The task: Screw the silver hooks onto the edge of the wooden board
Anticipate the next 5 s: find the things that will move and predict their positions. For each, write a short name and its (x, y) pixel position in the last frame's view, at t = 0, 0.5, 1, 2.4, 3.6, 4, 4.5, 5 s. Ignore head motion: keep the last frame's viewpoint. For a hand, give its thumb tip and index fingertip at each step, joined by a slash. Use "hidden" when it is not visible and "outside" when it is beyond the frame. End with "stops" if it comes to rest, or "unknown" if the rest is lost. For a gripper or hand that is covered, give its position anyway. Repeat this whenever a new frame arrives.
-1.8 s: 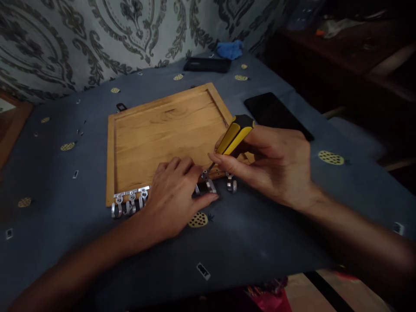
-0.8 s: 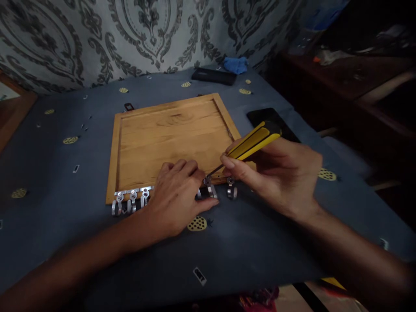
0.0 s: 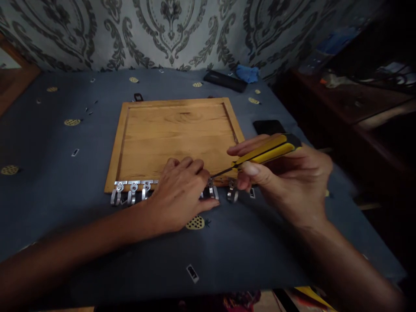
yellow and black screwdriver: (260, 154) (261, 161) (263, 164) (260, 155) (231, 141) (230, 148) (259, 148) (260, 150)
right hand: (236, 162)/(239, 167) (236, 168)/(244, 161) (238, 172)/(247, 161) (254, 159)/(247, 135) (211, 148)/(235, 145) (208, 162)/(226, 150) (239, 144)/(252, 142) (236, 152)/(252, 145)

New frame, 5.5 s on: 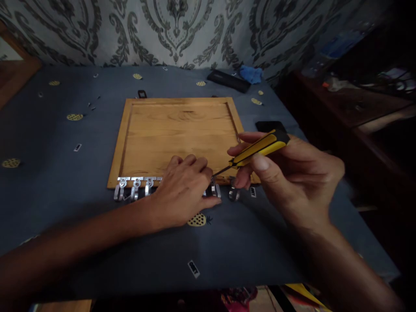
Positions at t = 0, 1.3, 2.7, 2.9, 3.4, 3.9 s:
yellow and black screwdriver: (255, 151) (263, 154) (256, 151) (258, 154) (268, 157) (265, 154)
right hand: (247, 157)/(243, 142) (236, 156)/(259, 155) (238, 156)/(243, 144) (232, 161)/(256, 155) (237, 159)/(258, 156) (239, 156)/(252, 159)

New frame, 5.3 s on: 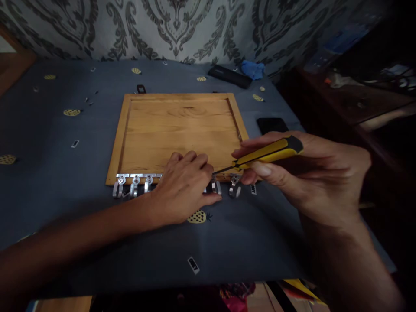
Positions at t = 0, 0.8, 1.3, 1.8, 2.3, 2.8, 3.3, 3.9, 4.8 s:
yellow and black screwdriver: (263, 155) (278, 149) (267, 153) (265, 154) (303, 145) (269, 151) (266, 156) (324, 140) (265, 153)
right hand: (241, 162)/(244, 154) (252, 150)/(278, 154) (241, 154)/(266, 159) (244, 156)/(254, 153) (279, 147)/(279, 159) (246, 153)/(269, 151) (242, 160)/(254, 146) (309, 140)/(300, 143) (244, 155)/(251, 141)

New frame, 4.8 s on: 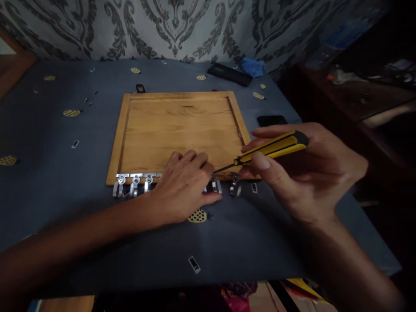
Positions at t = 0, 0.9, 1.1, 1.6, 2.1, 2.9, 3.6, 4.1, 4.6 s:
yellow and black screwdriver: (265, 151) (301, 148) (279, 153) (266, 157) (262, 156) (264, 154) (265, 152) (263, 158) (327, 149)
right hand: (244, 154)/(251, 139) (269, 154)/(271, 150) (249, 155)/(257, 155) (241, 160)/(248, 153) (234, 165)/(246, 162) unknown

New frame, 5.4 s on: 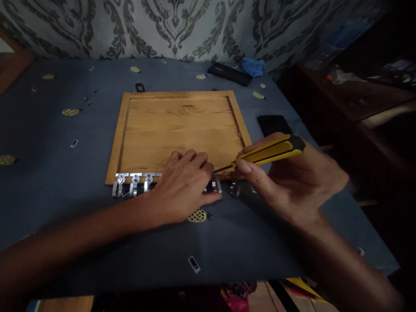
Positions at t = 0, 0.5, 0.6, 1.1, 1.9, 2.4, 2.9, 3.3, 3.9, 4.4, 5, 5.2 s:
yellow and black screwdriver: (263, 154) (262, 155) (263, 160) (284, 146) (262, 155) (268, 156) (335, 146) (273, 151) (262, 158) (261, 152) (305, 148) (276, 150)
right hand: (233, 162)/(244, 163) (235, 169)/(238, 164) (229, 167)/(235, 164) (257, 158)/(265, 144) (231, 164)/(238, 165) (235, 169)/(239, 171) (282, 144)/(272, 146) (239, 155)/(241, 158) (230, 164)/(234, 172) (234, 163)/(240, 163) (258, 153)/(262, 155) (240, 157)/(248, 158)

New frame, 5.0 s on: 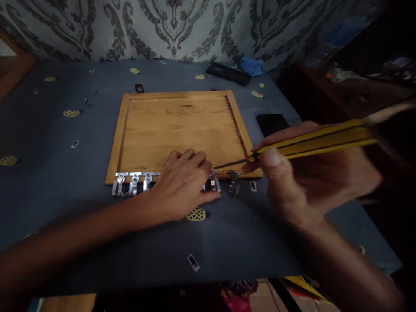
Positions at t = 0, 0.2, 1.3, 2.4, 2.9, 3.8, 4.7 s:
yellow and black screwdriver: (300, 145) (272, 148) (261, 148) (264, 148) (261, 152) (254, 151) (266, 145)
right hand: (255, 151)/(259, 152) (238, 155)/(246, 156) (233, 160)/(236, 162) (231, 154)/(237, 160) (229, 162)/(235, 165) (223, 159)/(233, 171) (235, 149)/(244, 161)

